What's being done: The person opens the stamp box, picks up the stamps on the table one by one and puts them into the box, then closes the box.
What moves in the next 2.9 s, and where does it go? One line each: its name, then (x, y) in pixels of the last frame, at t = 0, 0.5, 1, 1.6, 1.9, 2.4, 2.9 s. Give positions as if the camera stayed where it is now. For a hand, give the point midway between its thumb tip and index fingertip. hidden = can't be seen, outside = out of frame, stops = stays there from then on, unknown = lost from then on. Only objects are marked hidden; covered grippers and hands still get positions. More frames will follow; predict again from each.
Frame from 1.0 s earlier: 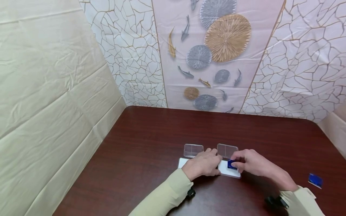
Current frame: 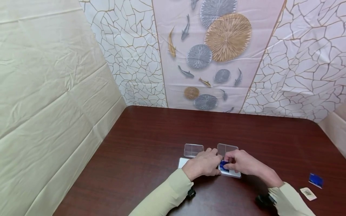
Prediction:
right hand: (227, 166) (227, 162) (228, 163) (231, 164) (238, 161) (257, 158) (274, 162)

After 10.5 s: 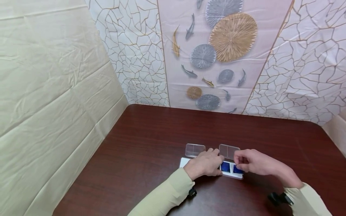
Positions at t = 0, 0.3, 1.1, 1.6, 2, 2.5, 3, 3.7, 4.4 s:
left hand: (224, 168) (224, 168) (224, 167) (224, 167) (224, 168) (223, 167) (222, 168) (215, 164) (203, 162)
right hand: (239, 166) (239, 165) (238, 164) (237, 164) (236, 164) (237, 164) (242, 166) (257, 170) (277, 177)

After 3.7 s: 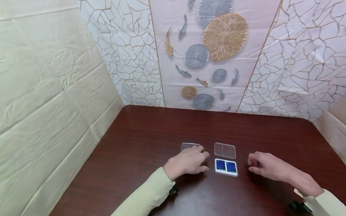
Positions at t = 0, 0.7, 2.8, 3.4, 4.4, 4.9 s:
cream stamp: (298, 192) (298, 192) (301, 190) (299, 186) (269, 173) (252, 166)
left hand: (210, 163) (198, 161) (183, 163) stops
right hand: (251, 167) (270, 173) (301, 186) (299, 184) (270, 173) (254, 168)

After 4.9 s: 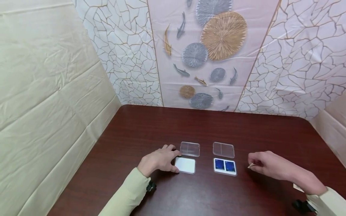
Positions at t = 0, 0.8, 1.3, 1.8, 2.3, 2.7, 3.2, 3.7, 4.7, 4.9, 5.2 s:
cream stamp: (251, 166) (225, 160) (211, 160) (203, 162) (194, 162) (188, 164) (184, 165) (181, 165) stops
right hand: (252, 167) (227, 162) (213, 162) (206, 163) (197, 165) (192, 166) (189, 166) (186, 165) (185, 163) (185, 163) (187, 163)

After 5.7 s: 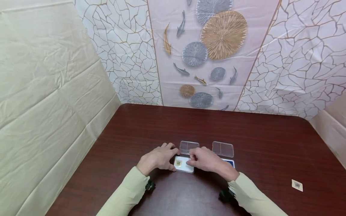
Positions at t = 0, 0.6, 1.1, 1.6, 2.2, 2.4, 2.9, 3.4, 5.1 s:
right hand: (194, 162) (208, 166) (219, 166) (230, 167) (246, 165) (251, 165) (270, 170) (283, 174) unknown

